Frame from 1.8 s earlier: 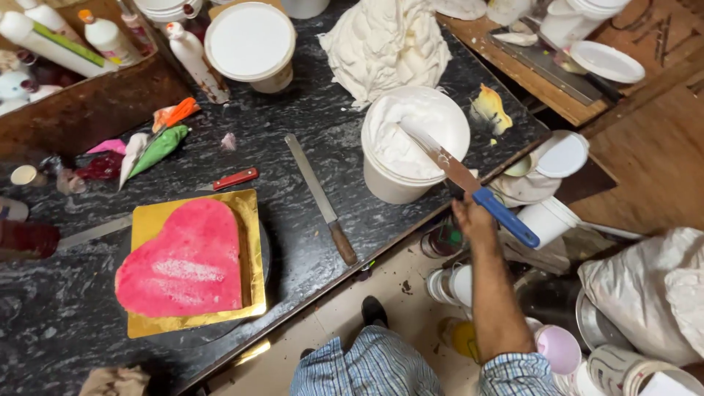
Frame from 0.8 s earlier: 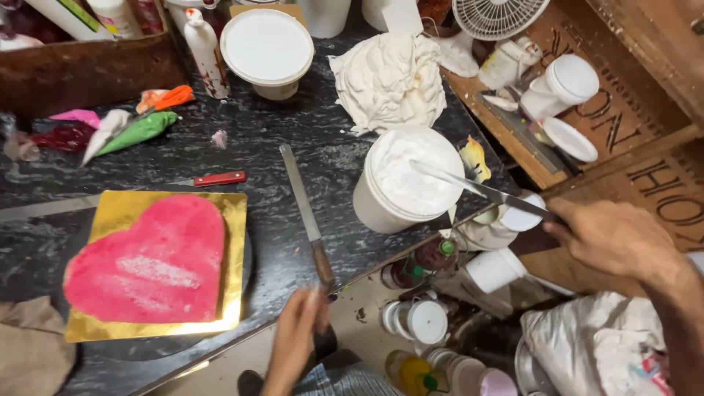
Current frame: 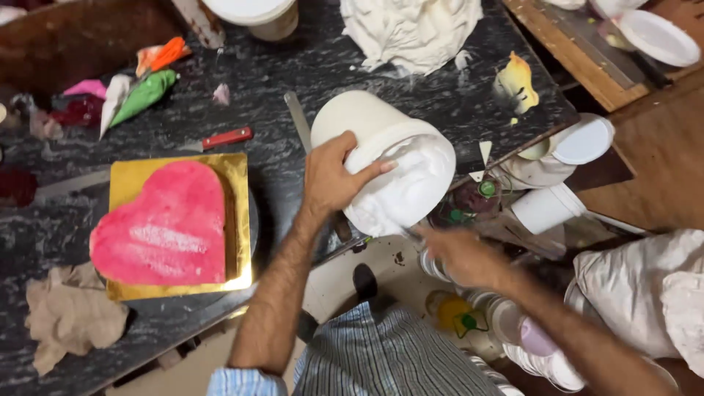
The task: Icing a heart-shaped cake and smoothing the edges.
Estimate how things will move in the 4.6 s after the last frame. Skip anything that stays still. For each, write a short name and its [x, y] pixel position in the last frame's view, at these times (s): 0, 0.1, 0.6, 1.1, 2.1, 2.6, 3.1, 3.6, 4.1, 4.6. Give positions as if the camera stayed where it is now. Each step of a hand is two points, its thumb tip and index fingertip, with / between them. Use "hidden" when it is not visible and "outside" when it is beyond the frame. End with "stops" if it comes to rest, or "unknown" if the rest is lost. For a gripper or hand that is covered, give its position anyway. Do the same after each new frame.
blue-handled icing spatula: [416, 235] [421, 272] [430, 272] [426, 283] [243, 250] [271, 212] [280, 204] [271, 218] [246, 253] [251, 251]
heart-shaped cake on gold board: [171, 228] [171, 228] [171, 228] [171, 228] [168, 247] [166, 248] [164, 236] [156, 242] [150, 239] [155, 236]
dark round cake turntable: [181, 234] [181, 234] [181, 234] [181, 234] [169, 262] [167, 262] [167, 253] [161, 260] [158, 257] [169, 252]
left hand: [392, 170]/[357, 161] [387, 169]/[350, 165] [372, 174]/[339, 170] [404, 188]/[368, 176] [197, 337]/[175, 305] [197, 339]/[179, 305] [216, 342]/[198, 307] [192, 351]/[176, 313] [218, 340]/[201, 304] [196, 344]/[179, 313]
right hand: [436, 245]/[421, 242] [432, 271]/[415, 259] [468, 311]/[434, 277] [442, 290]/[427, 264] [257, 294]/[224, 275] [274, 258]/[237, 242] [295, 253]/[269, 232] [275, 261]/[251, 239] [261, 289]/[230, 270] [267, 291]/[237, 272]

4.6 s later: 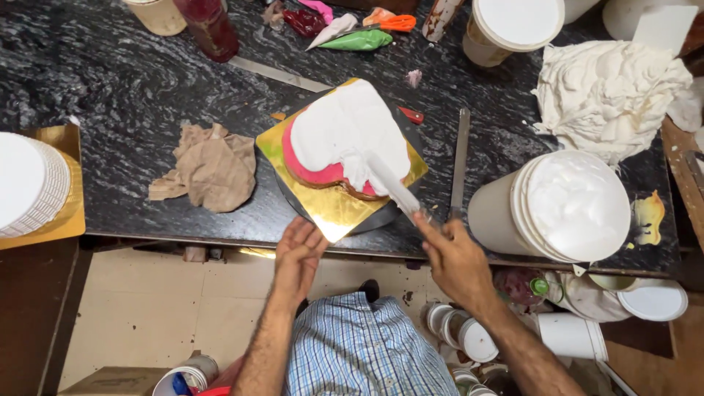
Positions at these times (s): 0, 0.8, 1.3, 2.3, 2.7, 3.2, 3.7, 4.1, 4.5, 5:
blue-handled icing spatula: [409, 206] [377, 203] [387, 212] [419, 216] [415, 197] [424, 169] [420, 173] [415, 191] [390, 225] [374, 205]
left hand: [314, 251]/[306, 217] [301, 236]/[294, 202] [300, 225]/[293, 197] [320, 254]/[309, 220] [320, 252]/[313, 219] [326, 253]/[323, 220] [358, 262]/[347, 226] [318, 251]/[315, 219] [336, 257]/[339, 224] [378, 265]/[376, 229]
right hand: [426, 244]/[417, 214] [400, 236]/[389, 206] [401, 239]/[380, 211] [426, 255]/[421, 224] [418, 232]/[410, 201] [431, 209]/[423, 175] [427, 217]/[421, 185] [429, 227]/[423, 197] [397, 252]/[381, 222] [389, 245]/[380, 214]

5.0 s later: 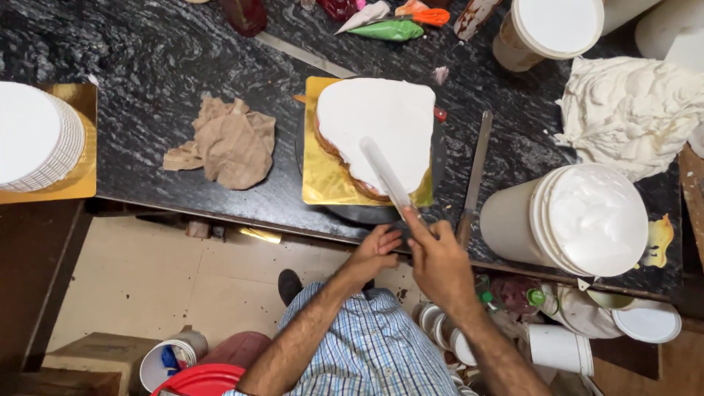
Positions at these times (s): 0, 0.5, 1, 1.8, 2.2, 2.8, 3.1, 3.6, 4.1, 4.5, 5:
blue-handled icing spatula: [400, 200] [451, 184] [407, 184] [453, 190] [380, 213] [386, 213] [458, 185] [408, 195] [462, 184] [424, 192] [435, 163]
left hand: [393, 260]/[394, 225] [328, 229]/[320, 195] [322, 226]/[319, 190] [328, 241]/[323, 209] [342, 252]/[346, 213] [360, 254]/[354, 217] [342, 247]/[335, 210] [342, 249]/[341, 211] [351, 258]/[346, 221] [332, 245]/[330, 205] [340, 252]/[339, 212]
right hand: [412, 242]/[407, 209] [453, 224]/[453, 193] [419, 224]/[413, 194] [462, 227]/[461, 199] [401, 250]/[393, 217] [405, 250]/[397, 218] [463, 225]/[462, 195] [416, 233]/[413, 203] [461, 224]/[463, 194] [429, 235]/[428, 204] [438, 200]/[437, 171]

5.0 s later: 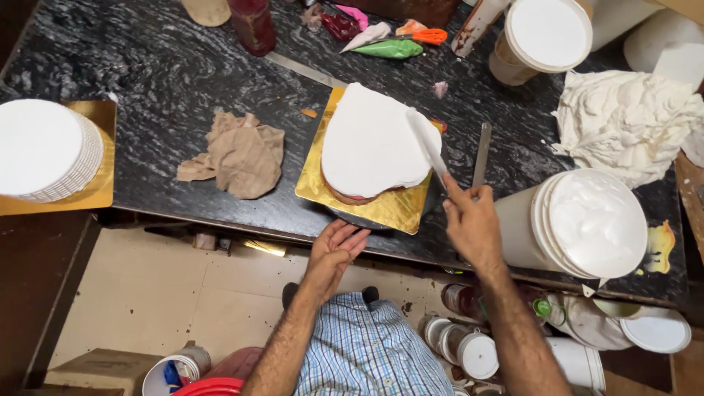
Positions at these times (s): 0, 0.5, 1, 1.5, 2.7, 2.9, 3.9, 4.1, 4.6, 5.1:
blue-handled icing spatula: [440, 171] [518, 197] [632, 377] [536, 340] [563, 383] [571, 379] [388, 89] [354, 88] [336, 92] [341, 113]
white bucket of whipped cream: [573, 224] [573, 224] [597, 226] [603, 255] [578, 245] [576, 232] [570, 221] stops
heart-shaped cake on gold board: [374, 147] [375, 152] [375, 152] [375, 152] [375, 152] [375, 152] [385, 146] [392, 141] [383, 140] [376, 137]
left hand: [349, 258]/[348, 219] [385, 262]/[388, 240] [586, 206]/[549, 210] [617, 283]/[595, 245] [585, 252]/[548, 234] [555, 226]/[535, 221] [348, 194]/[354, 193] [361, 198]/[361, 197] [355, 197]/[358, 193] [350, 194]/[351, 195]
right hand: [443, 205]/[442, 178] [518, 250]/[525, 220] outside/[646, 386] [549, 359]/[538, 331] outside/[563, 382] outside/[572, 386] [430, 84]/[411, 74] [381, 81]/[365, 83] [345, 88]/[339, 91] [357, 110]/[345, 108]

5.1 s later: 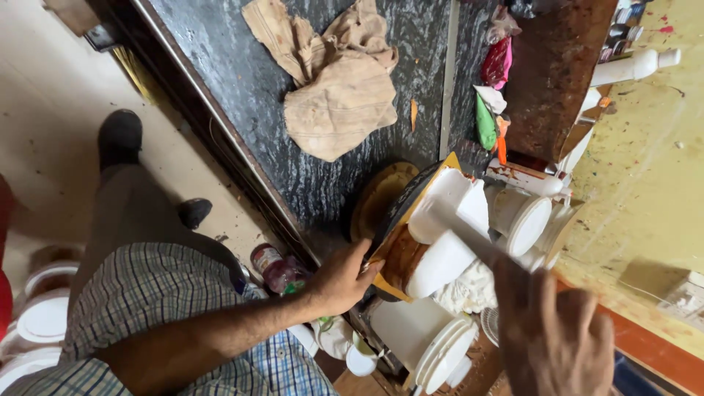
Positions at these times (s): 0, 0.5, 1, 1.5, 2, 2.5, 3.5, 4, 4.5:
blue-handled icing spatula: [489, 253] [500, 393] outside outside outside outside outside [475, 394] [472, 280]
white bucket of whipped cream: [426, 341] [426, 341] [419, 355] [423, 395] [426, 386] [424, 388] [415, 363] [418, 355] [418, 355]
heart-shaped cake on gold board: [438, 233] [430, 260] [430, 260] [430, 260] [430, 260] [430, 260] [430, 260] [445, 265] [436, 257]
dark round cake turntable: [400, 215] [403, 244] [403, 244] [403, 244] [403, 244] [403, 244] [403, 244] [408, 249] [400, 243]
left hand: [379, 265]/[370, 254] [357, 338]/[362, 295] [461, 361]/[440, 339] outside outside outside [430, 366]/[416, 357] [381, 331]/[384, 294] [380, 285]/[383, 246]
right hand: [519, 293]/[500, 259] outside outside outside outside outside outside outside [513, 339]/[489, 296]

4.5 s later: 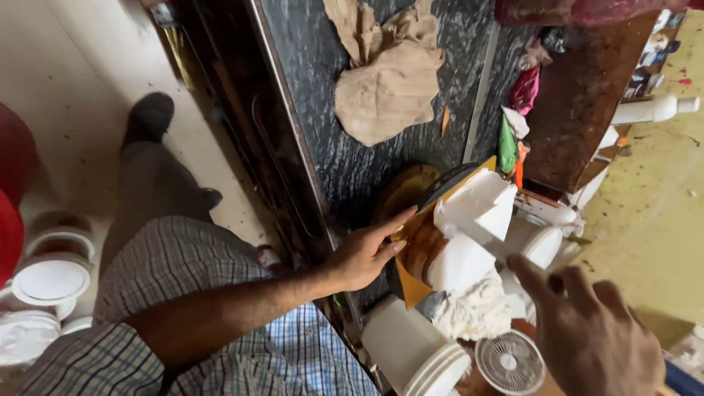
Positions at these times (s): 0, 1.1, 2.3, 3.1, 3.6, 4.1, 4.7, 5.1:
blue-handled icing spatula: [497, 249] [518, 241] [585, 309] outside outside outside outside outside
white bucket of whipped cream: [412, 352] [412, 352] [412, 352] [403, 376] [419, 390] [415, 385] [406, 377] [408, 359]
heart-shaped cake on gold board: [460, 229] [467, 222] [459, 245] stops
dark round cake turntable: [422, 216] [429, 209] [429, 231] stops
left hand: [403, 243]/[411, 205] [406, 236]/[420, 202] [378, 269]/[379, 246] [449, 393]/[439, 362] outside outside outside/[433, 378] [393, 340]/[394, 310]
right hand: [536, 308]/[514, 264] [552, 283]/[527, 249] [598, 366]/[603, 345] outside outside outside outside outside

